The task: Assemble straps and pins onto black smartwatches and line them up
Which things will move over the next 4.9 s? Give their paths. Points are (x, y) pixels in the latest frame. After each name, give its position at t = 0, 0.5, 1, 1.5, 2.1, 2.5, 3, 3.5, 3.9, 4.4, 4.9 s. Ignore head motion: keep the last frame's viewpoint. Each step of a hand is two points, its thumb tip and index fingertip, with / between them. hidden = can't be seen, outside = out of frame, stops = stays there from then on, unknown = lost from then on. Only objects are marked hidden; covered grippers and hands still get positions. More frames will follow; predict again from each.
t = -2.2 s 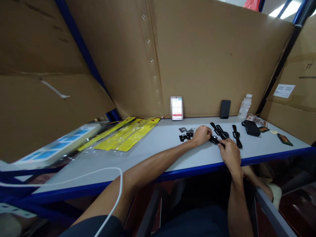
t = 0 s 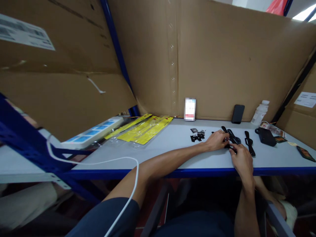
left hand: (227, 141)/(228, 141) (221, 135)/(228, 136) (220, 136)/(225, 138) (221, 137)/(227, 140) (220, 137)/(223, 141) (220, 137)/(223, 140) (220, 137)/(222, 140) (223, 136)/(223, 139) (225, 142)/(227, 142) (219, 136)/(223, 140) (225, 137)/(224, 139)

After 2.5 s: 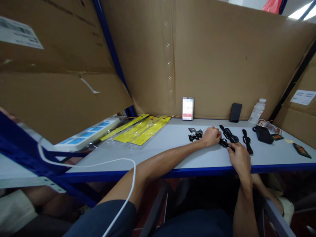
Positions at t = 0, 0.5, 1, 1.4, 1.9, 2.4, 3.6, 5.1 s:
black smartwatch: (224, 143) (224, 143) (224, 143) (226, 143) (224, 143) (225, 144) (225, 144) (257, 144)
left hand: (218, 136)/(221, 139) (218, 136)/(221, 139) (221, 135)/(221, 138) (223, 140)/(225, 140) (217, 135)/(222, 139) (223, 136)/(222, 137) (221, 139)/(227, 142) (212, 144)/(216, 147)
right hand: (230, 147)/(227, 144) (230, 147)/(228, 144) (230, 147)/(228, 144) (230, 147)/(228, 143) (230, 147)/(228, 143) (230, 147)/(227, 143) (230, 147)/(227, 143) (259, 148)/(261, 149)

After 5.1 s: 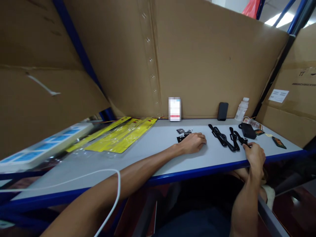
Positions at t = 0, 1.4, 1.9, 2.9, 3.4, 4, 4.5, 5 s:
black smartwatch: (242, 140) (238, 136) stops
black smartwatch: (216, 132) (210, 138) (210, 139) (212, 142) stops
small shiny square watch cover: hidden (200, 140) (200, 141) (208, 135) (211, 138) (212, 140) stops
left hand: (201, 143)/(205, 146) (199, 136)/(197, 133) (200, 143)/(201, 138) (208, 134)/(209, 134) (209, 135)/(210, 136) (209, 138)/(211, 138) (208, 138)/(210, 140) (208, 132)/(208, 133)
right hand: (245, 144)/(246, 144) (219, 147)/(216, 142) (219, 147)/(216, 143) (218, 147)/(215, 144) (218, 147)/(215, 143) (218, 146)/(216, 141) (217, 146)/(215, 145) (216, 146)/(215, 145)

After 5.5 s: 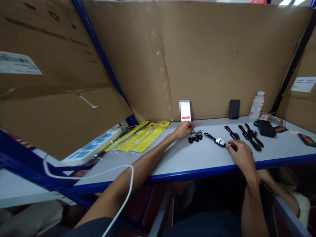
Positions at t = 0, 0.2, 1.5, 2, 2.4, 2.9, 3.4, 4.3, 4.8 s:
left hand: (192, 130)/(194, 130) (200, 138)/(200, 135) (195, 122)/(199, 122) (198, 132)/(201, 131) (196, 131)/(199, 130) (195, 130)/(197, 128) (199, 123)/(198, 123) (218, 139)/(222, 139) (221, 139)/(223, 141)

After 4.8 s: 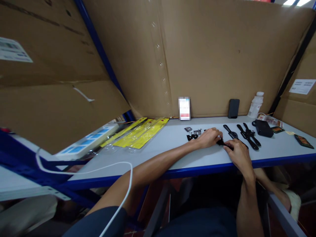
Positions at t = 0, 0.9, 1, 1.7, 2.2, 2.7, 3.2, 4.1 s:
right hand: (225, 146)/(224, 145) (226, 145)/(223, 145) (226, 145)/(223, 145) (225, 145)/(223, 142) (225, 145)/(224, 137) stops

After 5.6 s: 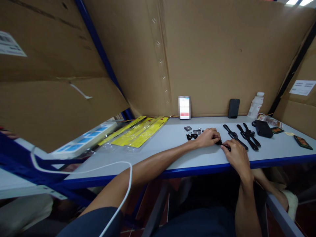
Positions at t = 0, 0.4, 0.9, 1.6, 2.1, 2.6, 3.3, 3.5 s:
left hand: (218, 139)/(220, 141) (214, 138)/(221, 140) (218, 136)/(224, 133) (216, 133)/(220, 133) (217, 134)/(222, 134) stops
right hand: (223, 146)/(223, 146) (223, 145)/(223, 146) (223, 145)/(223, 146) (224, 145)/(223, 146) (223, 146)/(222, 146) (224, 145)/(223, 146) (224, 146)/(222, 140) (225, 146)/(223, 140)

